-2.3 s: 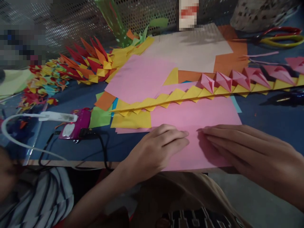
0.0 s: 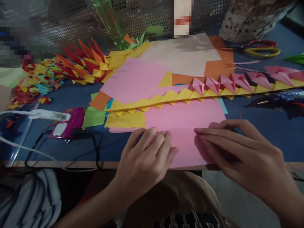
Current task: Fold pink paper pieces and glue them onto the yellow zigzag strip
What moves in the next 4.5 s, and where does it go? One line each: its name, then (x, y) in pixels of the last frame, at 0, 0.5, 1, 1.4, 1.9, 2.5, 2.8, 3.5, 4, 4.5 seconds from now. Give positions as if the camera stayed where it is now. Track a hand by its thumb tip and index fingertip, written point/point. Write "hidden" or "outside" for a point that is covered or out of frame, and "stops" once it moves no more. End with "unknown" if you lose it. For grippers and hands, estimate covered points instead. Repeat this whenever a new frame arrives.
small folded pink paper piece: (184, 137) (183, 138) (195, 151) (195, 143) (189, 138) (186, 136) (186, 135) (186, 135) (185, 137) (199, 153)
left hand: (177, 148)/(175, 133) (172, 144)/(165, 131) (186, 150)/(198, 141) (194, 160)/(204, 158) (183, 153)/(185, 151) (189, 143)/(188, 145) (189, 142)/(188, 145) (188, 141)/(187, 144) (174, 155)/(178, 153) (195, 172)/(193, 161)
right hand: (210, 144)/(200, 135) (209, 146)/(201, 137) (213, 159)/(208, 145) (214, 148)/(208, 141) (216, 158)/(200, 153) (223, 174)/(196, 161) (222, 174)/(197, 164) (224, 172)/(196, 163) (224, 172)/(199, 162) (227, 159)/(207, 154)

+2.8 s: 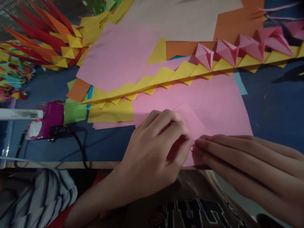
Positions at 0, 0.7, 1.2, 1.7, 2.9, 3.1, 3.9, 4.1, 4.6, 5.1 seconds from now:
small folded pink paper piece: (186, 128) (186, 128) (184, 130) (202, 152) (183, 142) (182, 144) (181, 145) (181, 146) (177, 126) (199, 130)
left hand: (189, 138)/(189, 141) (188, 136)/(188, 140) (171, 154)/(176, 151) (197, 173)/(194, 159) (175, 122)/(180, 114) (176, 120)/(179, 119) (170, 141)/(180, 132) (167, 140)/(180, 131) (184, 167)/(179, 144) (180, 144)/(190, 135)
right hand: (232, 175)/(199, 165) (235, 174)/(198, 163) (234, 172)/(202, 160) (244, 162)/(215, 156) (200, 148)/(190, 141) unknown

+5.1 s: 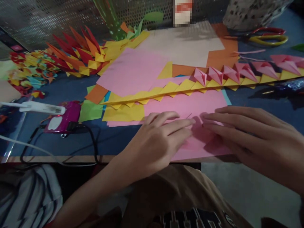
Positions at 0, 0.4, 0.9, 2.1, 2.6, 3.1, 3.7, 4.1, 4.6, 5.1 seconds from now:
small folded pink paper piece: (198, 129) (192, 130) (191, 128) (191, 126) (189, 126) (190, 126) (189, 141) (186, 142) (181, 141) (179, 141)
left hand: (183, 139)/(191, 133) (192, 152)/(201, 143) (187, 147)/(194, 133) (196, 127)/(194, 132) (187, 150)/(186, 132) (197, 157)/(192, 135) (178, 153)/(183, 147) (172, 136)/(173, 122) (173, 131)/(171, 129) (175, 131)/(170, 130)
right hand: (225, 139)/(207, 128) (217, 152)/(201, 142) (222, 145)/(204, 140) (221, 160)/(201, 144) (222, 154)/(202, 144) (217, 151)/(202, 144) (206, 150)/(191, 137) (208, 150)/(192, 137) (194, 152)/(186, 145) (192, 147)/(182, 137)

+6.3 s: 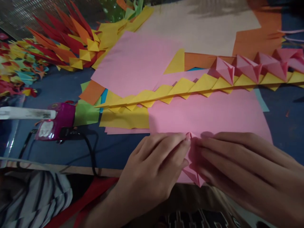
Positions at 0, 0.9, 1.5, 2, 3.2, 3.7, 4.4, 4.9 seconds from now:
small folded pink paper piece: (191, 158) (192, 159) (193, 159) (194, 159) (190, 159) (192, 160) (200, 158) (198, 160)
left hand: (178, 157)/(190, 143) (193, 177)/(192, 146) (190, 172)/(191, 145) (189, 166)/(190, 148) (185, 181)/(180, 150) (183, 162)/(183, 152) (203, 183)/(192, 172) (194, 179)/(196, 175)
right hand: (212, 168)/(196, 155) (209, 170)/(197, 155) (213, 172)/(196, 156) (213, 173)/(192, 156) (208, 169)/(193, 156) (209, 166)/(195, 153) (228, 168)/(213, 161) (220, 181)/(209, 173)

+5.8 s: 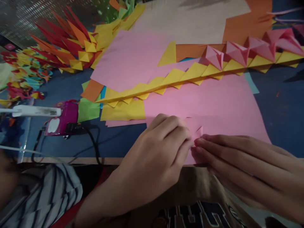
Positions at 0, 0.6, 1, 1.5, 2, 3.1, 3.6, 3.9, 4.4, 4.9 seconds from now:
small folded pink paper piece: (191, 132) (193, 131) (193, 130) (190, 127) (186, 133) (185, 145) (182, 144) stops
left hand: (192, 141)/(193, 143) (188, 140)/(188, 147) (187, 137)/(190, 148) (190, 147)/(195, 144) (185, 166)/(190, 147) (178, 165)/(186, 160) (170, 160)/(176, 156) (172, 160)/(176, 156) (169, 155)/(174, 148) (167, 158)/(174, 153)
right hand: (228, 175)/(200, 160) (220, 173)/(199, 158) (219, 175)/(198, 159) (225, 177)/(201, 162) (221, 176)/(200, 162) (211, 164)/(190, 150) (193, 165)/(187, 161) (191, 161)/(182, 157) (191, 153)/(179, 150) (195, 154)/(185, 150)

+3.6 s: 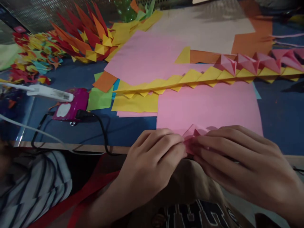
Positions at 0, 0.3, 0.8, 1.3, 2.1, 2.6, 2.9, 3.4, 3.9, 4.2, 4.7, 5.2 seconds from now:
small folded pink paper piece: (192, 137) (191, 135) (191, 134) (191, 136) (191, 137) (191, 137) (191, 139) (192, 138) (198, 132) (200, 132) (202, 132) (196, 136)
left hand: (179, 151)/(186, 147) (182, 151)/(186, 147) (179, 146)/(186, 139) (176, 150)/(185, 144) (179, 141)/(182, 145) (177, 146)/(183, 144) (173, 160)/(179, 153) (171, 156)/(176, 150) (192, 157)/(193, 142) (188, 154)/(191, 141) (209, 156)/(202, 137) (203, 155)/(206, 146)
right hand: (201, 157)/(195, 153) (199, 152)/(192, 149) (202, 144)/(191, 140) (204, 146)/(195, 142) (211, 150)/(192, 141) (206, 160)/(192, 146) (204, 160)/(191, 147) (208, 158)/(198, 144) (212, 153)/(205, 138) (220, 153)/(211, 140) (229, 143)/(216, 133) (216, 154)/(205, 139)

